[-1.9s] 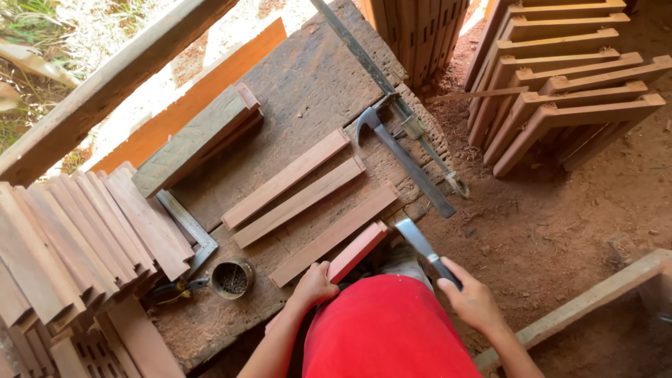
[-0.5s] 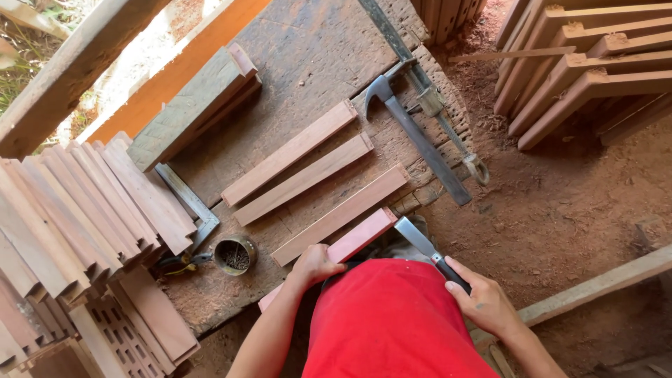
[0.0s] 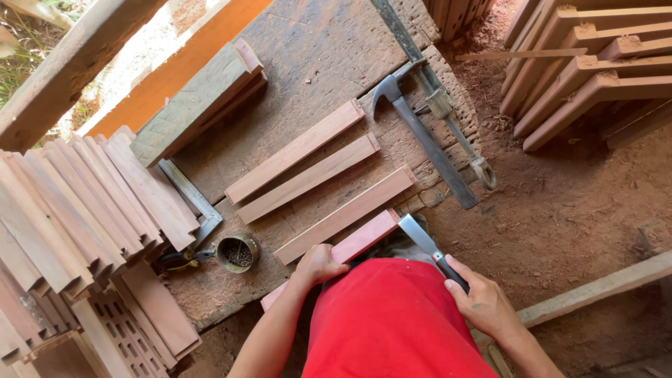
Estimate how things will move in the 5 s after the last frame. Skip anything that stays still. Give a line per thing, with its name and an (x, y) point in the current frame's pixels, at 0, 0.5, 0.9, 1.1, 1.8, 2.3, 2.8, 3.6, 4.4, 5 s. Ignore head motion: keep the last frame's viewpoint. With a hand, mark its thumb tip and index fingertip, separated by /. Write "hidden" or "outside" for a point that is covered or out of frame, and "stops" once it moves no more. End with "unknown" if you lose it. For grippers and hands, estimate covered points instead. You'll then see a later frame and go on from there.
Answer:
black-handled chisel: (435, 254) (428, 250) (455, 244) (474, 227) (431, 221) (429, 223) (412, 228) (394, 209) (366, 214) (427, 225)
pinkish-red wooden slat: (331, 258) (330, 258) (323, 259) (320, 238) (319, 228) (314, 227) (297, 229) (287, 236) (292, 261) (328, 262)
left hand: (344, 267)/(330, 262) (342, 266)/(330, 261) (341, 270)/(323, 263) (333, 253)/(316, 241) (285, 207)/(304, 205) (296, 215)/(303, 214) (278, 212)/(290, 205) (264, 223)/(282, 223) (275, 246)/(284, 260) (313, 256)/(321, 259)
right hand: (450, 284)/(449, 257) (440, 279)/(441, 254) (466, 282)/(473, 254) (472, 269)/(475, 251) (403, 264)/(407, 246) (398, 261)/(406, 236) (394, 263)/(392, 245) (386, 236)/(385, 228) (357, 231)/(363, 233) (418, 250)/(419, 244)

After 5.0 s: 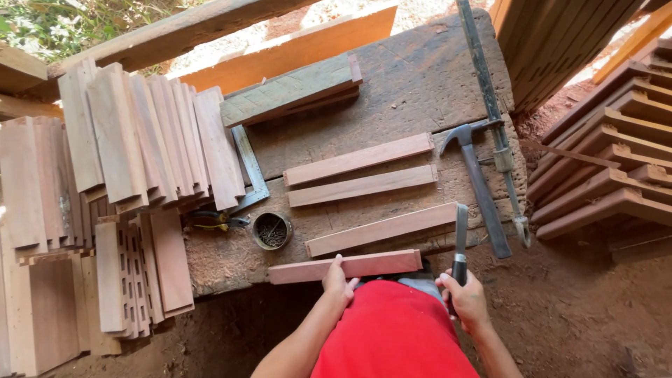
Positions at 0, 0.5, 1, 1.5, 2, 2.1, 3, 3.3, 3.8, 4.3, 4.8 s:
black-handled chisel: (460, 257) (476, 269) (475, 267) (468, 263) (386, 241) (356, 225) (360, 212) (432, 210) (436, 216) stops
pinkish-red wooden slat: (345, 267) (352, 254) (351, 235) (351, 239) stops
dark claw hammer: (482, 190) (482, 190) (482, 190) (482, 190) (482, 190) (482, 190) (477, 253) (500, 306) (498, 309) (549, 269) (486, 259)
left hand: (337, 256)/(339, 263) (348, 241)/(350, 252) (357, 236)/(356, 239) (373, 245)/(367, 221) (399, 237)/(399, 228) (368, 218)/(364, 213) (389, 210)/(379, 198) (455, 224)/(448, 218) (455, 227)/(447, 225) (453, 229)/(446, 227) (452, 232)/(452, 223)
right hand: (445, 277)/(446, 273) (460, 286)/(461, 280) (462, 287)/(461, 284) (458, 287)/(464, 270) (436, 256)/(432, 250) (465, 241)/(479, 232) (457, 283)/(461, 267) (485, 296)/(485, 290) (484, 301)/(484, 294) (525, 277)/(539, 261) (475, 275)/(491, 243)

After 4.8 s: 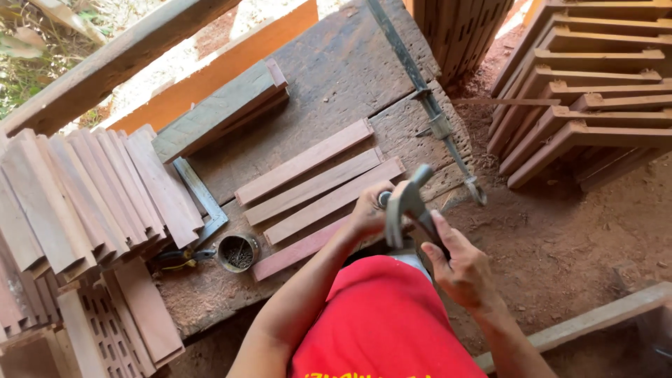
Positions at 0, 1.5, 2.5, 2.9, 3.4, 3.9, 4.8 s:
black-handled chisel: (384, 201) hidden (232, 281) (384, 224) (436, 239) (414, 255) (407, 245)
dark claw hammer: (433, 231) (435, 255) (420, 161) (419, 170) stops
left hand: (403, 211)/(401, 203) (403, 217)/(395, 215) (255, 269)/(244, 271) (383, 275)/(374, 235) (340, 244)/(336, 221) (339, 248)/(336, 224) (336, 251)/(336, 225)
right hand: (428, 249)/(435, 214) (425, 258)/(430, 225) (412, 164)/(418, 147) (393, 220)/(378, 211) (434, 264)/(437, 261) (422, 280)/(426, 259) (412, 261)/(412, 239)

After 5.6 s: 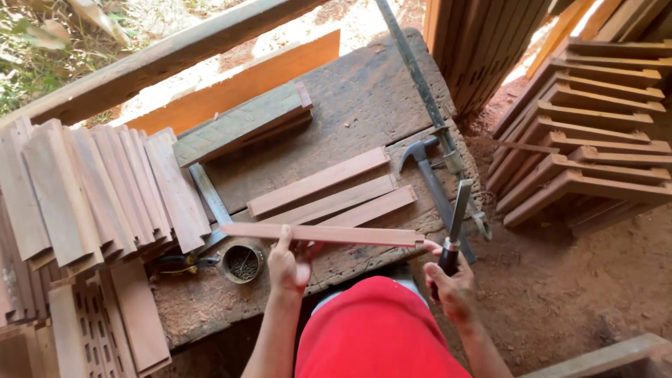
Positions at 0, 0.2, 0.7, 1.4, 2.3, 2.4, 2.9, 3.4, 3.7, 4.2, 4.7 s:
black-handled chisel: (453, 239) (453, 241) (447, 236) (461, 235) (470, 244) (473, 249) (495, 285) (485, 282) (483, 271) (475, 255) (481, 251)
pinkish-red wooden slat: (320, 234) (337, 257) (353, 266) (356, 257) (325, 259) (319, 238) (321, 186) stops
light brown wooden slat: (348, 219) (348, 219) (348, 219) (348, 219) (348, 219) (348, 219) (348, 219) (344, 222) (346, 237) (371, 275) (374, 269)
left hand: (284, 230)/(294, 229) (295, 253)/(310, 254) (313, 264)/(345, 284) (363, 268)/(367, 238) (358, 247)/(349, 237) (351, 229)/(340, 206) (342, 189)/(345, 169) (354, 233)/(347, 209) (352, 246)/(350, 223) (355, 291)/(366, 268) (363, 283)/(372, 259)
right hand: (429, 270)/(435, 256) (417, 274)/(428, 255) (422, 261)/(425, 255) (436, 255)/(439, 250) (441, 260)/(446, 257) (445, 265)/(450, 263) (467, 293)/(472, 294) (459, 291)/(463, 291) (458, 284)/(462, 282) (444, 280)/(450, 266) (451, 274)/(457, 265)

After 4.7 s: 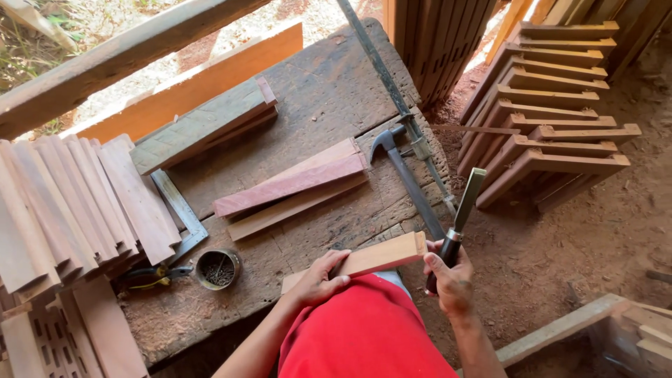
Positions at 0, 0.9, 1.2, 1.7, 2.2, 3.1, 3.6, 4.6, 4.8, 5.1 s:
black-handled chisel: (455, 233) (451, 237) (452, 237) (460, 237) (447, 238) (454, 225) (452, 221) (434, 243) (419, 246) (403, 259)
light brown wooden slat: (355, 264) (355, 281) (357, 279) (283, 228) (333, 256) (344, 251) (346, 239) (312, 262) stops
left hand: (345, 278)/(352, 254) (347, 263)/(335, 281) (354, 270)/(351, 275) (289, 224)/(284, 221) (298, 241)/(312, 242) (331, 239)/(345, 256) (348, 247)/(349, 218) (324, 266)/(318, 241) stops
right hand: (429, 259)/(434, 249) (422, 261)/(431, 250) (423, 260)/(432, 248) (435, 261)/(443, 250) (424, 266)/(428, 253) (430, 239)/(437, 235) (424, 237)/(432, 230) (417, 261)/(421, 255) (412, 269)/(415, 263) (407, 278)/(403, 263)

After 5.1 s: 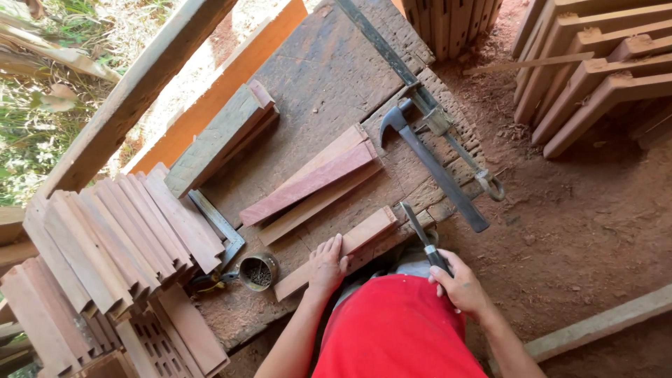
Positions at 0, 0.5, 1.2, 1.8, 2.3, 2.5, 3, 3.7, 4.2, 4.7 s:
black-handled chisel: (429, 249) (421, 254) (426, 256) (409, 235) (422, 258) (416, 252) (433, 220) (218, 307) (222, 310) (197, 336)
light brown wooden slat: (337, 253) (337, 251) (338, 253) (338, 253) (338, 252) (338, 253) (341, 249) (332, 240) stops
left hand: (349, 257)/(338, 235) (351, 255)/(340, 234) (354, 256)/(344, 234) (353, 259)/(344, 235) (352, 257)/(342, 234) (351, 258)/(342, 235) (356, 252)/(348, 229) (258, 288)/(256, 289) (249, 299)/(237, 309) (254, 257)/(241, 251)
right hand: (435, 271)/(432, 252) (436, 270)/(427, 252) (441, 271)/(433, 253) (421, 247)/(417, 233) (435, 276)/(431, 254) (430, 269)/(425, 249) (429, 243)/(434, 219) (391, 226)/(388, 206) (392, 215)/(379, 185) (398, 204)/(384, 182)

